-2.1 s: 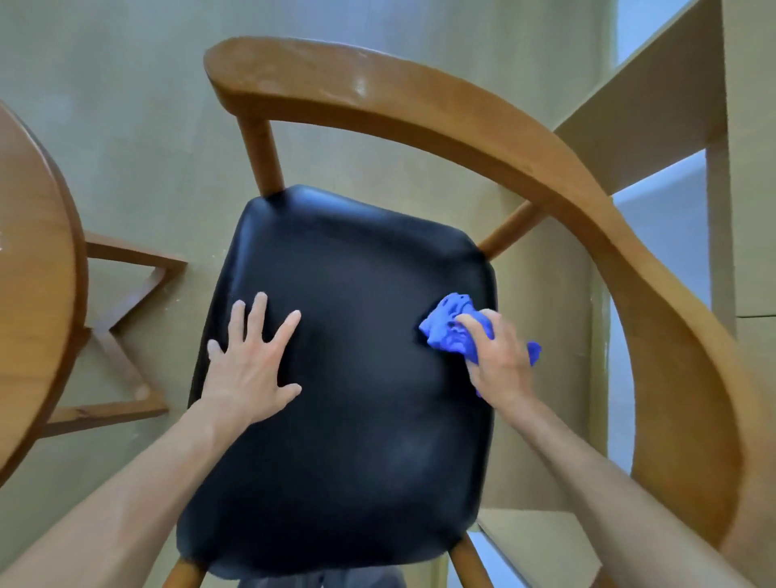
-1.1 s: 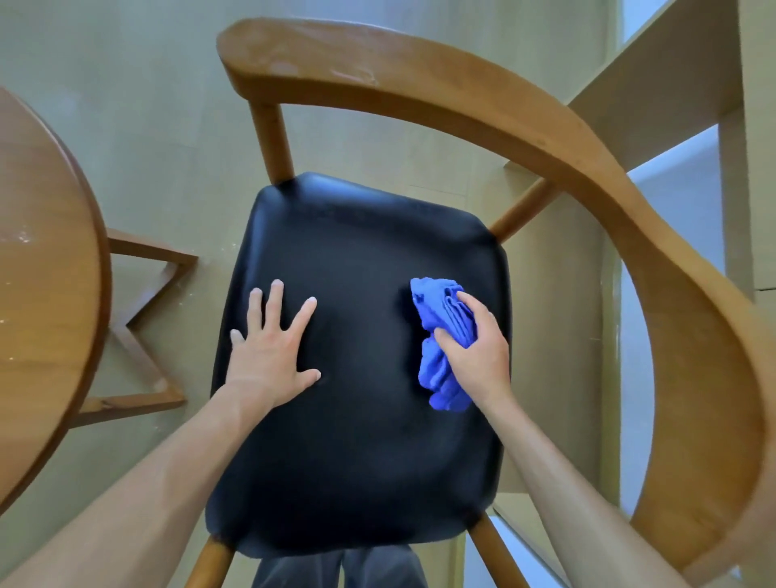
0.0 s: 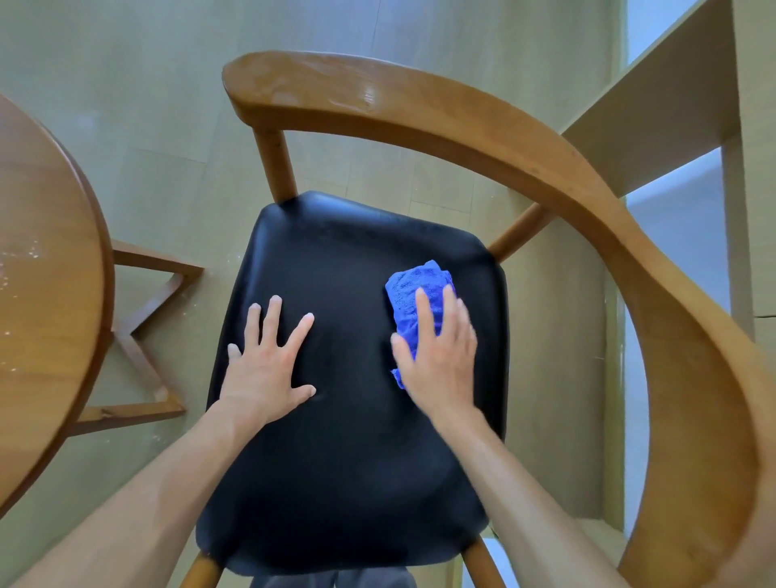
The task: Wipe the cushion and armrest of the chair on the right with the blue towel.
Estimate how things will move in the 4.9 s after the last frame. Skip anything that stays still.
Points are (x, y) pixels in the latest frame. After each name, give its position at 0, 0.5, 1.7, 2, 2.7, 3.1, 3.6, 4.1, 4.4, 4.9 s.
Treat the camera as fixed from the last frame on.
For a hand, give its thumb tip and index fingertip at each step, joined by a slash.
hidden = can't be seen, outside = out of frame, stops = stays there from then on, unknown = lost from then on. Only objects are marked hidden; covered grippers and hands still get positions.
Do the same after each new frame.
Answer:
blue towel: (421, 318) (420, 333) (333, 297) (329, 299) (382, 274) (272, 451) (248, 340) (369, 228) (395, 338) (315, 59)
left hand: (316, 385)/(306, 309) (316, 385)/(306, 309) (255, 369)/(252, 324) (255, 374)/(251, 333) (256, 371)/(249, 332) (199, 336)/(219, 329) (147, 361)/(177, 355) (254, 371)/(245, 328) (275, 388)/(272, 331) (261, 215)/(233, 142)
right hand: (400, 341)/(424, 301) (387, 343)/(412, 293) (321, 316)/(318, 268) (325, 290)/(372, 266) (356, 278)/(386, 232) (274, 481)/(244, 447) (246, 365)/(227, 342) (366, 222)/(356, 184) (378, 370)/(378, 319) (312, 76)/outside

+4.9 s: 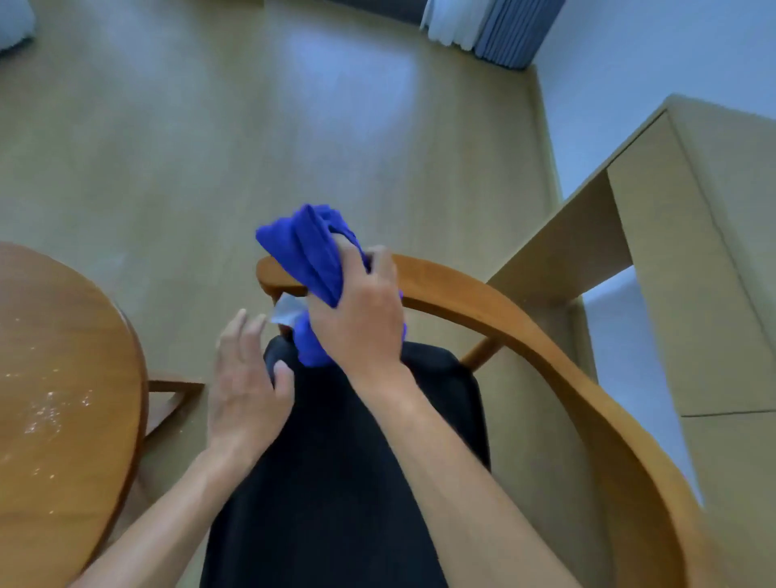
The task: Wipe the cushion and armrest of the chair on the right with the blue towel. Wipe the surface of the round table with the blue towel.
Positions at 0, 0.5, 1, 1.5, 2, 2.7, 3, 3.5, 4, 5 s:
blue towel: (323, 276) (586, 379) outside outside outside outside outside hidden hidden hidden
left hand: (278, 366)/(261, 316) (408, 321)/(408, 269) (663, 462)/(659, 417) outside outside outside outside unknown
right hand: (321, 287)/(336, 240) (580, 361)/(592, 337) outside/(757, 548) outside outside outside outside unknown

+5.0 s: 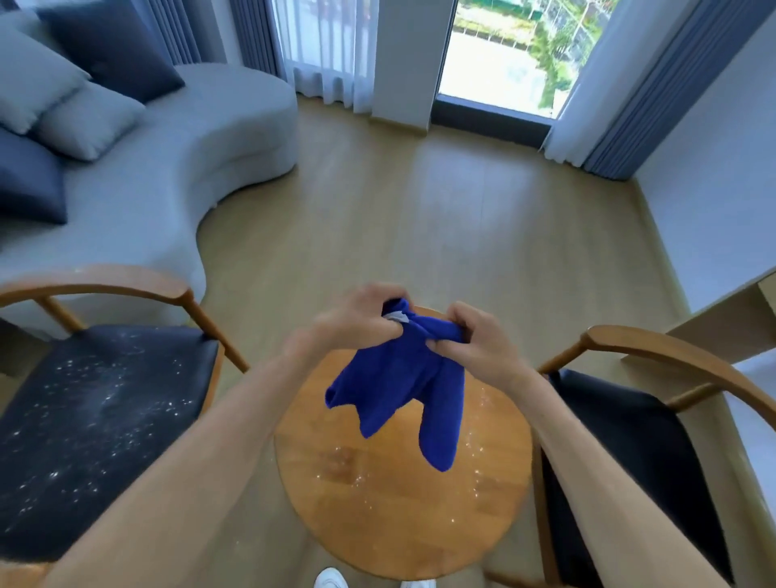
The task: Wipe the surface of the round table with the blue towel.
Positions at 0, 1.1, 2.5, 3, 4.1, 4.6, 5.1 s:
blue towel: (406, 373) (486, 233) (453, 249) (490, 201) (440, 301) (471, 295) (465, 283)
left hand: (388, 324)/(409, 325) outside (355, 127)/(380, 129) outside/(517, 3) (225, 145)/(259, 162) (295, 174)/(319, 142) (292, 123)/(289, 135)
right hand: (430, 344)/(446, 340) outside (709, 170)/(697, 135) (619, 203)/(580, 232) (586, 281)/(583, 266) (671, 227)/(659, 201) (665, 239)/(645, 209)

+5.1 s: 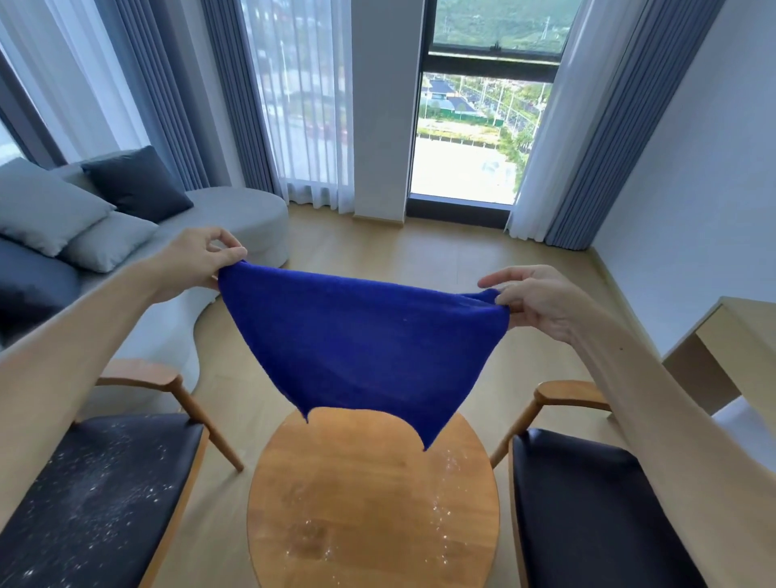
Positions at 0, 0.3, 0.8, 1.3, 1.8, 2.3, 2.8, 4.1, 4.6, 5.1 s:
blue towel: (364, 346) (359, 354) (355, 340) (344, 344) (349, 336) (364, 391) (363, 381) (367, 327) (366, 346) (363, 341)
left hand: (242, 251)/(241, 257) (243, 266)/(242, 264) (230, 265)/(229, 259) (223, 263)/(219, 257) (242, 273)/(239, 292) (349, 293)/(350, 309) (353, 305)/(369, 313) (321, 263)/(320, 259) (339, 257)/(340, 252) (375, 263)/(374, 256)
right hand: (492, 305)/(478, 286) (490, 300)/(484, 283) (490, 262)/(486, 254) (476, 280)/(462, 274) (466, 273)/(458, 277) (374, 296)/(367, 302) (352, 311)/(355, 309) (451, 271)/(432, 269) (462, 271)/(441, 267) (379, 280)/(374, 245)

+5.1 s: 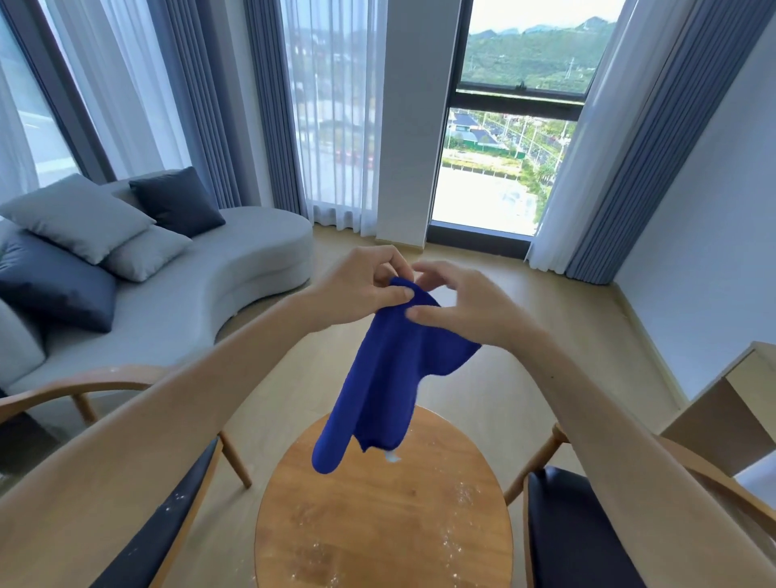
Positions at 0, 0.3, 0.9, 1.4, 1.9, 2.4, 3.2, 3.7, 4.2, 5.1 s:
blue towel: (390, 364) (400, 398) (437, 366) (409, 367) (389, 404) (364, 413) (394, 387) (394, 369) (388, 354) (387, 369)
left hand: (407, 290)/(406, 283) (395, 306)/(387, 304) (406, 360)/(399, 358) (364, 330)/(371, 337) (362, 346)/(367, 354) (367, 358)/(373, 369) (339, 354)/(345, 355) (353, 328)/(333, 329) (345, 317)/(339, 320) (374, 320)/(371, 330)
right hand: (409, 307)/(405, 273) (394, 310)/(400, 312) (485, 253)/(478, 254) (494, 308)/(479, 301) (461, 401)/(440, 392) (420, 414)/(410, 421) (459, 368)/(452, 374) (470, 335)/(465, 346) (467, 319)/(445, 332) (397, 308)/(399, 319)

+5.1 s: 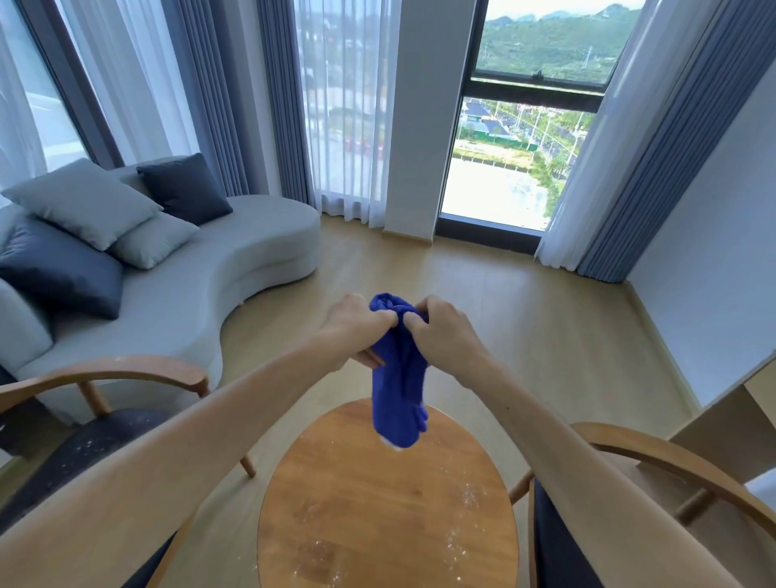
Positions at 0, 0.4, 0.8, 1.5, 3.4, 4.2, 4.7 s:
blue towel: (398, 373) (408, 366) (403, 472) (392, 507) (497, 518) outside outside
left hand: (386, 321)/(382, 332) (398, 334)/(393, 313) (406, 446)/(403, 433) (349, 498)/(354, 484) (351, 501)/(356, 477) (363, 517)/(366, 494) (366, 536)/(367, 516)
right hand: (411, 309)/(412, 320) (418, 340)/(423, 307) (419, 425)/(421, 411) (362, 506)/(385, 480) (481, 513)/(493, 489) (484, 575)/(501, 556) outside/(428, 583)

